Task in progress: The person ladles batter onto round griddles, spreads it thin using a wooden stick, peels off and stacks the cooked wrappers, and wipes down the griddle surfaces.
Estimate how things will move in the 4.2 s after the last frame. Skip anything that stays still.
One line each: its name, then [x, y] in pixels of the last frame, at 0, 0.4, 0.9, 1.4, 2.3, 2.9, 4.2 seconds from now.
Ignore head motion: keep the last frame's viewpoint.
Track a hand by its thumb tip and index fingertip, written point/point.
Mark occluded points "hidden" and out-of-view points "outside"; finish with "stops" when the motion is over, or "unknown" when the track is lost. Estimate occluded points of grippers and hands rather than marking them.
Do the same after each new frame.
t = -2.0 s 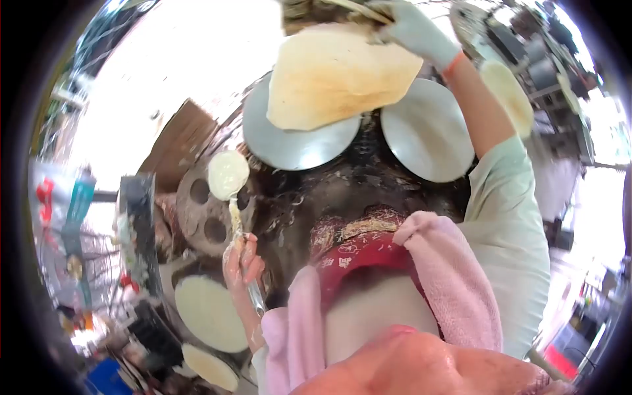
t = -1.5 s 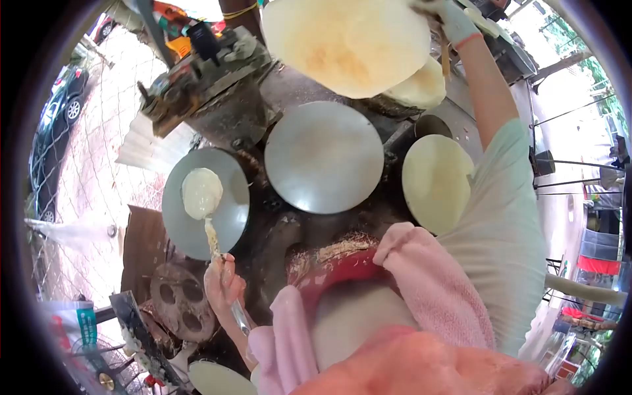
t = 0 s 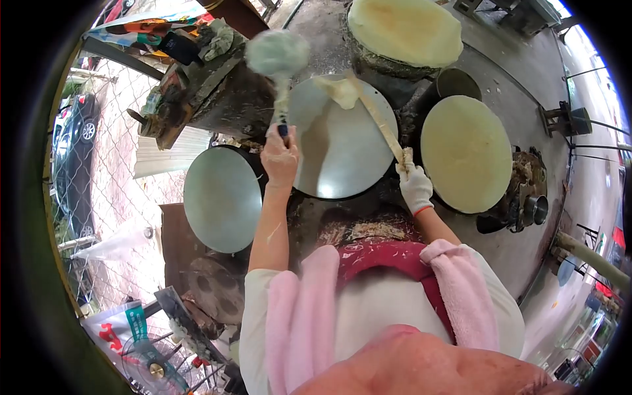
metal batter ladle: [281, 87] [261, 153] [233, 194] [258, 210] [268, 223] [290, 202] [270, 264]
long flat wooden stick: [381, 125] [377, 123] [347, 141] [345, 131] [337, 112] [347, 148] [351, 166]
left hand: [292, 128]/[277, 124] [276, 189]/[272, 180] [252, 217]/[258, 214] [283, 232]/[286, 234] [295, 244]/[293, 248] [301, 227]/[294, 231] [292, 289]/[297, 286]
right hand: [400, 168]/[407, 149] [389, 161]/[400, 148] [358, 161]/[361, 153] [376, 146]/[373, 135] [372, 113]/[364, 107] [386, 140]/[376, 137] [371, 197]/[378, 196]

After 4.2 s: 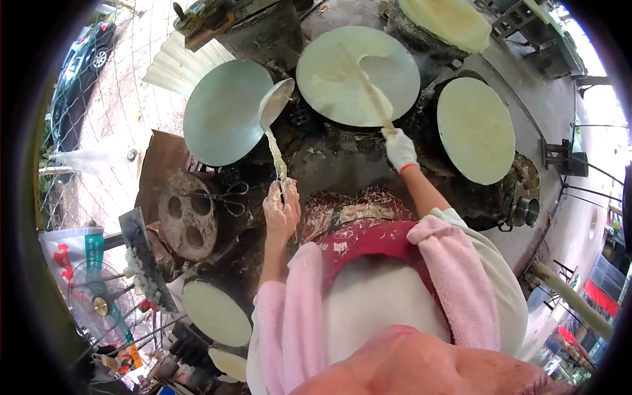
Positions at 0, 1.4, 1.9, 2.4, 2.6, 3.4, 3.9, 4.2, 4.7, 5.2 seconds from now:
metal batter ladle: [275, 146] [351, 95] [376, 85] [364, 82] [354, 72] [343, 86] [329, 277] [365, 375] [359, 372] [377, 358]
long flat wooden stick: [373, 97] [399, 45] [419, 114] [421, 103] [405, 108] [419, 116] [364, 143] [316, 271] [350, 357] [374, 343]
left hand: [289, 183]/[294, 183] [370, 139]/[370, 140] [390, 116]/[389, 123] [375, 102]/[376, 108] [365, 88]/[367, 95] [330, 106]/[340, 106] [339, 283]/[354, 276] [377, 372]/[381, 365] [369, 370]/[369, 369] [382, 359]/[385, 353]
right hand: [386, 129]/[391, 134] [413, 54]/[414, 42] [422, 127]/[418, 125] [429, 122]/[424, 116] [423, 133]/[422, 125] [421, 117]/[418, 119] [386, 160]/[379, 152] [356, 268]/[340, 257] [373, 353]/[361, 348] [391, 339]/[382, 333]

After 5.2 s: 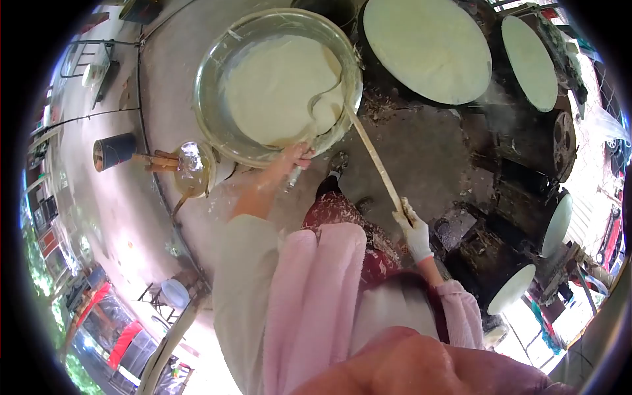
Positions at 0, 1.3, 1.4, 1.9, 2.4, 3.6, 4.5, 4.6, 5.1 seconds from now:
metal batter ladle: [312, 132] [252, 208] [366, 198] [563, 252] [577, 260] [588, 215] [584, 209] stops
long flat wooden stick: [381, 170] [474, 199] [485, 207] [518, 271] [550, 276] [559, 249] [562, 246] [559, 255] [562, 246]
left hand: [308, 144]/[312, 153] [280, 258]/[293, 252] [346, 237]/[351, 244] [562, 253]/[553, 260] [577, 261]/[571, 260] [584, 219]/[581, 218] [579, 217]/[577, 216] stops
right hand: [398, 215]/[404, 203] [457, 244]/[466, 232] [466, 247]/[475, 237] [500, 289]/[501, 288] [541, 278]/[539, 282] [554, 255]/[549, 255] [557, 258]/[554, 255] [554, 264]/[552, 263] [557, 259]/[555, 255]

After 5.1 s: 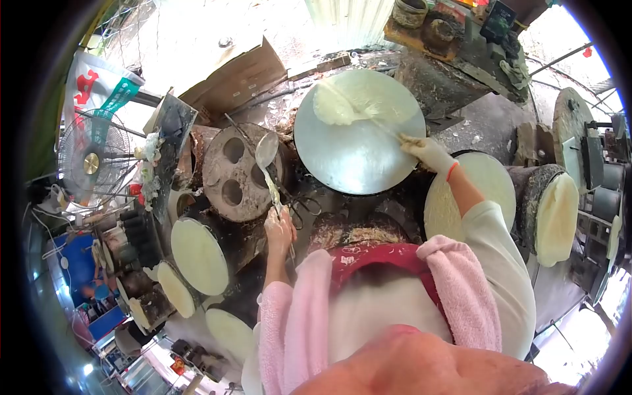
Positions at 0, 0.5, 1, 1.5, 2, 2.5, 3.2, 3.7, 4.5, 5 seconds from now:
metal batter ladle: [271, 183] [267, 199] [279, 154] [309, 193] [238, 181] [227, 209] [263, 223] [271, 222] [303, 192] [351, 137]
long flat wooden stick: [380, 125] [368, 140] [378, 142] [380, 173] [304, 169] [324, 175] [392, 183] [413, 117] [407, 190] [381, 207]
left hand: [285, 207]/[288, 211] [281, 222]/[277, 222] [286, 176]/[277, 179] [302, 219]/[295, 219] [247, 213]/[250, 214] [241, 232]/[243, 233] [280, 248]/[283, 253] [288, 250]/[291, 251] [310, 215]/[312, 222] [349, 153]/[346, 160]
right hand: [406, 147]/[403, 136] [405, 160]/[400, 150] [424, 154]/[417, 144] [419, 197]/[415, 183] [302, 183]/[301, 188] [328, 209]/[336, 210] [393, 204]/[398, 202] [419, 137]/[430, 122] [413, 216]/[414, 203] [376, 231]/[383, 220]

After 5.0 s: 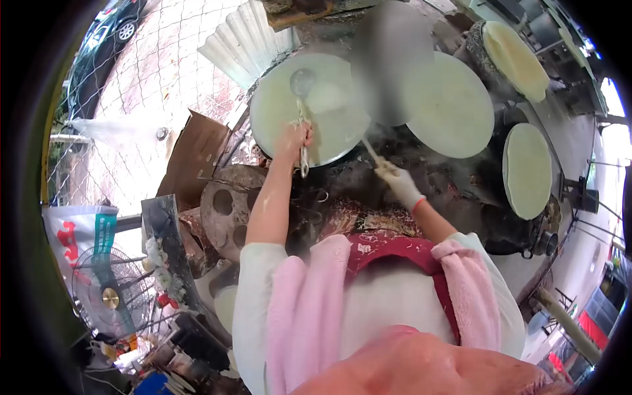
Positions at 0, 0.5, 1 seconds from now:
metal batter ladle: [301, 109] [290, 139] [332, 134]
long flat wooden stick: [369, 148] [337, 156] [463, 160]
left hand: [309, 121]/[310, 129] [296, 146]/[297, 146] [321, 157]/[324, 146]
right hand: [381, 169]/[380, 159] [349, 177]/[346, 174] [460, 194]/[476, 183]

